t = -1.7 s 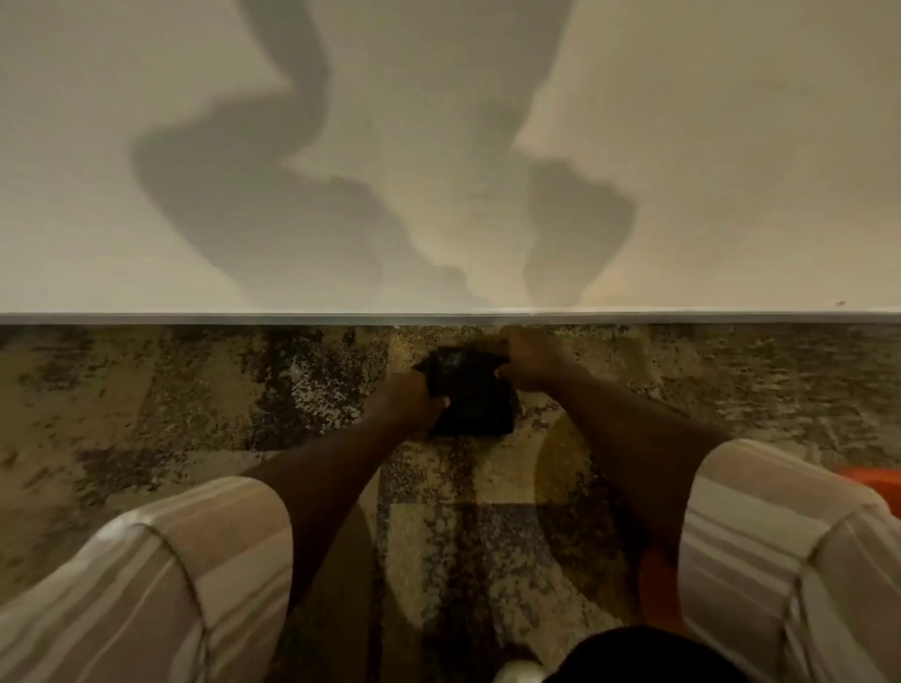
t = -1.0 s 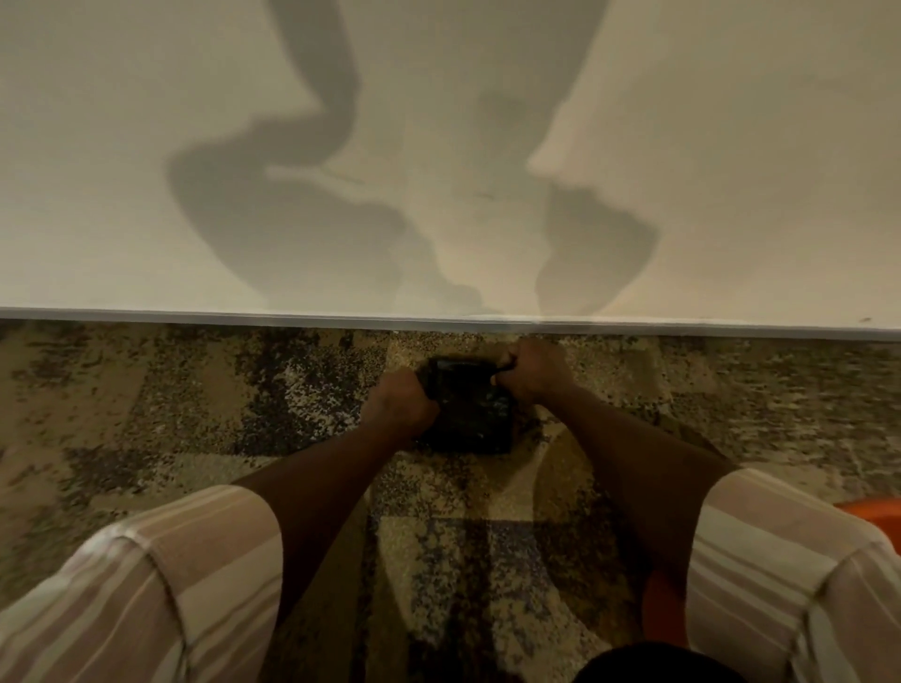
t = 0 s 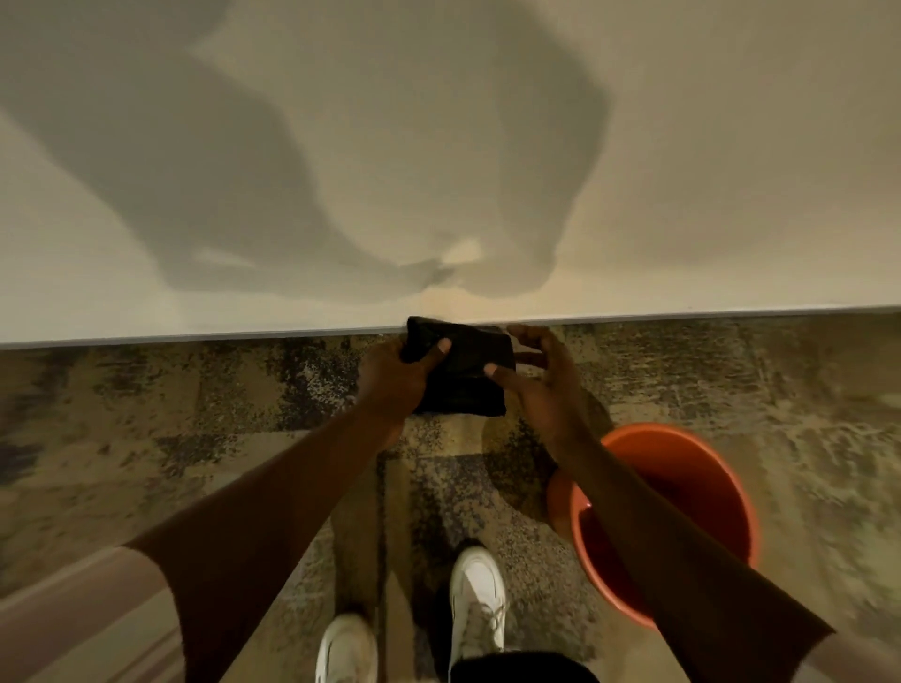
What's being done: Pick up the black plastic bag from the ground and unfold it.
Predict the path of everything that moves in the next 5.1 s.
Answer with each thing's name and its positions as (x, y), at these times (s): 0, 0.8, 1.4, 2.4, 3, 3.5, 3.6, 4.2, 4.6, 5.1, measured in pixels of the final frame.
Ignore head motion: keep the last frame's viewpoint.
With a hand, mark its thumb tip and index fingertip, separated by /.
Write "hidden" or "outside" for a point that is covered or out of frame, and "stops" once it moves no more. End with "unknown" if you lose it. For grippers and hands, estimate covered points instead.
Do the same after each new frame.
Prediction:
black plastic bag: (460, 368) (585, 279) hidden hidden hidden hidden hidden hidden hidden hidden
left hand: (446, 345)/(437, 350) (420, 222)/(371, 260) unknown
right hand: (488, 365)/(514, 333) outside/(859, 253) unknown

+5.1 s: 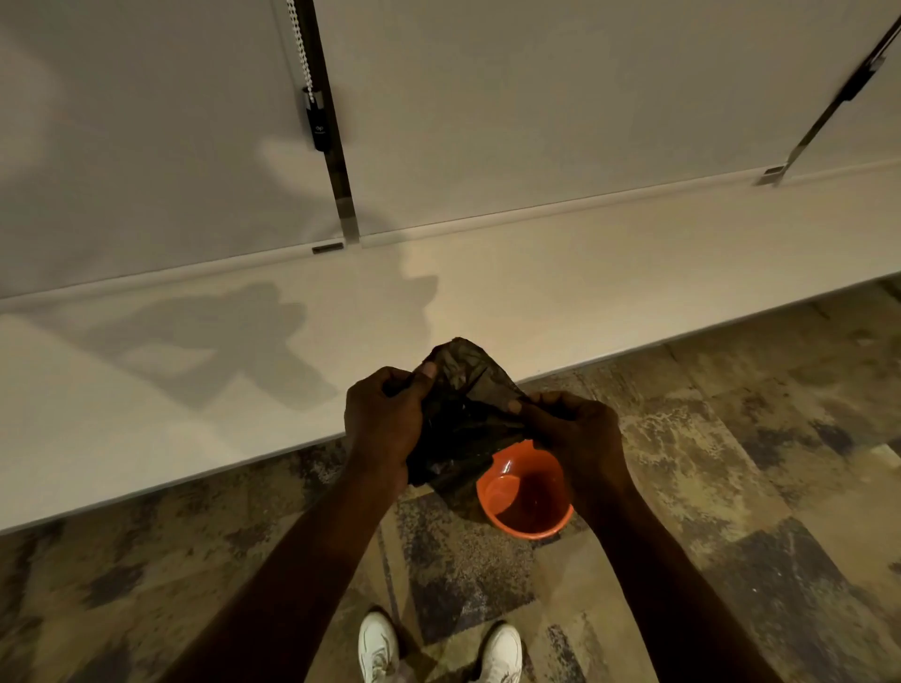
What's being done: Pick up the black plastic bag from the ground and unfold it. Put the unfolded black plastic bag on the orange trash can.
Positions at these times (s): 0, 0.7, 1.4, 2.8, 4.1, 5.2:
black plastic bag: (462, 420) (512, 451) (468, 461) (536, 450) (514, 469) (497, 478)
left hand: (431, 363)/(428, 386) (474, 436)/(448, 435) (373, 388)/(365, 378) (435, 377)/(433, 400) (392, 434)/(386, 433) (393, 410)/(383, 395)
right hand: (519, 405)/(522, 406) (561, 414)/(562, 397) (556, 469)/(561, 452) (621, 422)/(621, 437) (621, 426)/(620, 421) (601, 445)/(601, 441)

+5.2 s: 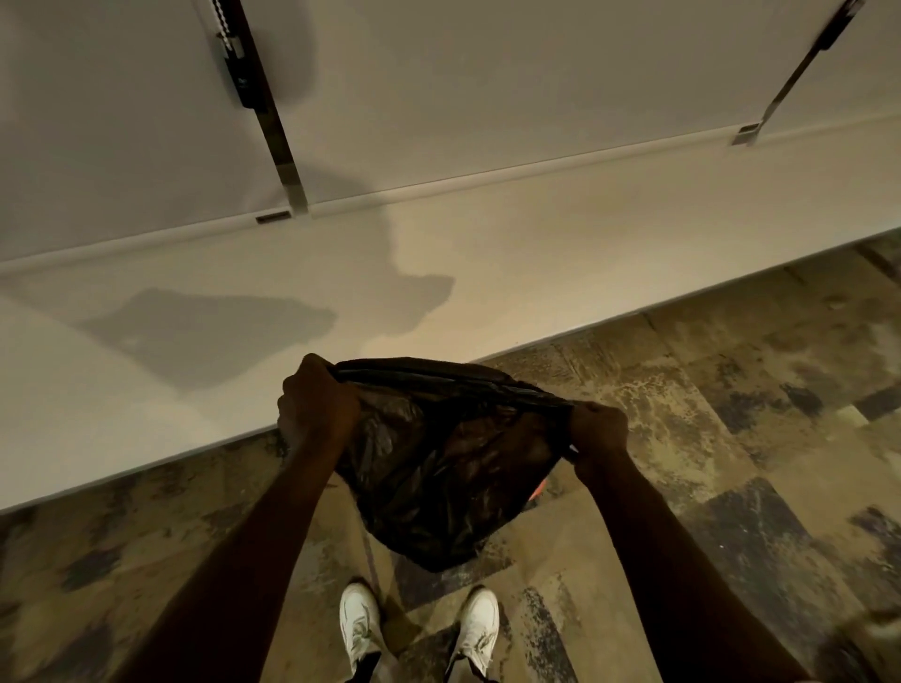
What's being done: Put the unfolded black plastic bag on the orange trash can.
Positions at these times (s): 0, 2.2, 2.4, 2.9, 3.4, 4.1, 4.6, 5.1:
black plastic bag: (448, 453) (464, 492) (461, 415) (458, 473) (477, 421) (561, 471) (512, 490) (486, 464)
left hand: (337, 387)/(328, 373) (328, 420)/(324, 429) (325, 397)/(338, 383) (333, 436)/(323, 436) (344, 415)/(347, 426) (549, 480)/(515, 439) (429, 419)/(420, 408) (373, 418)/(374, 424)
right hand: (556, 417)/(556, 412) (541, 455)/(540, 454) (593, 366)/(575, 356) (561, 460)/(580, 461) (589, 395)/(579, 410) (565, 436)/(561, 428) (597, 440)/(593, 430) (595, 426)/(586, 434)

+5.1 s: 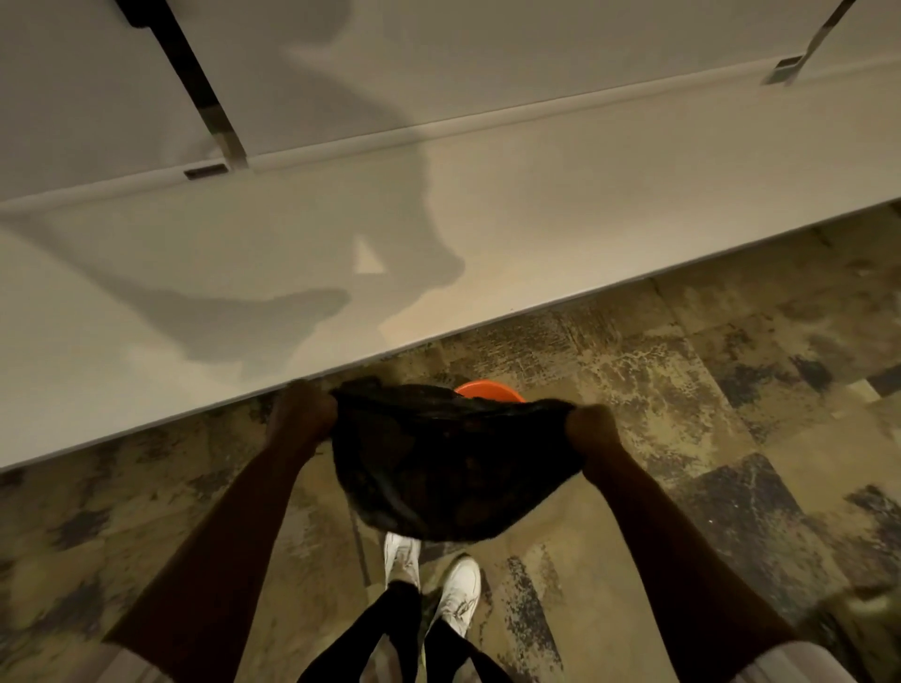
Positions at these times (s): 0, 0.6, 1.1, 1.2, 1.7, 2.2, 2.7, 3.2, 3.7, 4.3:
black plastic bag: (448, 462) (435, 469) (433, 427) (438, 422) (446, 420) (485, 434) (503, 419) (488, 446) (485, 468) (483, 441)
left hand: (324, 408)/(327, 413) (331, 412)/(334, 411) (317, 370)/(336, 373) (336, 368)/(346, 370) (356, 372)/(358, 391) (403, 375)/(401, 396) (431, 392)/(431, 411) (423, 435)/(428, 447) (428, 462)/(428, 481) (429, 429)/(432, 440)
right hand: (573, 422)/(561, 431) (524, 449)/(529, 450) (554, 435)/(542, 439) (562, 435)/(545, 437) (538, 400)/(544, 435) (552, 419)/(559, 425) (570, 389)/(567, 399) (544, 428)/(549, 453) (536, 456)/(540, 482) (536, 428)/(541, 443)

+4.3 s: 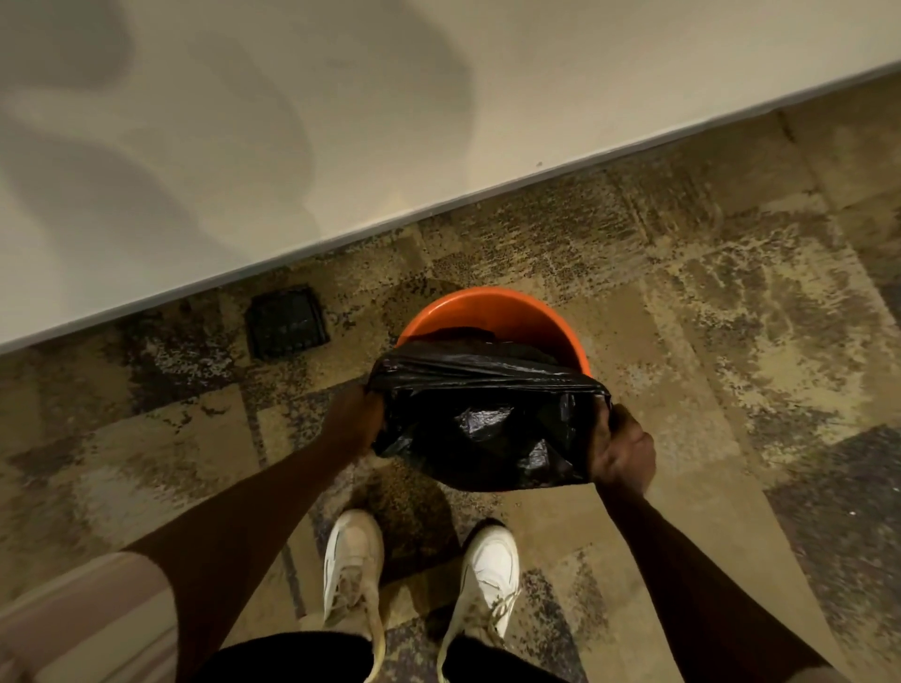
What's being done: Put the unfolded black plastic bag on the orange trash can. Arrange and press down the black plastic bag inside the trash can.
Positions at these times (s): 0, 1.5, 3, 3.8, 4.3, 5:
black plastic bag: (483, 415) (486, 416) (493, 365) (494, 371) (490, 385) (485, 385)
left hand: (374, 390)/(376, 415) (367, 381)/(373, 403) (396, 296)/(408, 301) (379, 355)/(382, 362) (375, 385)/(381, 391) (375, 419)/(391, 417)
right hand: (602, 395)/(602, 415) (626, 400)/(611, 411) (583, 296)/(583, 341) (585, 345)/(581, 361) (590, 421)/(588, 415) (562, 475)/(566, 457)

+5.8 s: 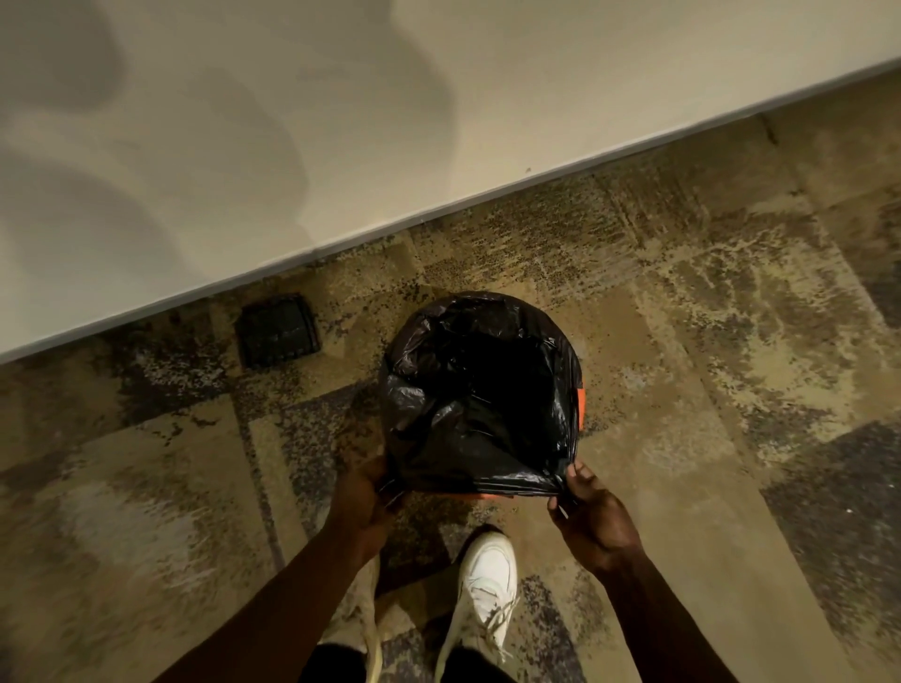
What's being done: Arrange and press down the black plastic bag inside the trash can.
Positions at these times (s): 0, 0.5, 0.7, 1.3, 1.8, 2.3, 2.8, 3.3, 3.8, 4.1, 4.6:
left hand: (382, 463)/(401, 452) (412, 496)/(419, 484) (411, 484)/(426, 476) (418, 493)/(431, 494) (445, 482)/(441, 492) (442, 501)/(450, 505) (402, 488)/(404, 487) (377, 416)/(385, 420) (358, 378)/(353, 390) (398, 370)/(376, 361) (390, 358)/(402, 363)
right hand: (562, 475)/(564, 460) (559, 476)/(559, 463) (560, 477)/(562, 462) (560, 482)/(559, 467) (553, 490)/(554, 477) (564, 475)/(566, 471) (603, 421)/(583, 426) (582, 413)/(583, 420) (622, 389)/(618, 393) (566, 355)/(583, 349) (591, 348)/(571, 358)

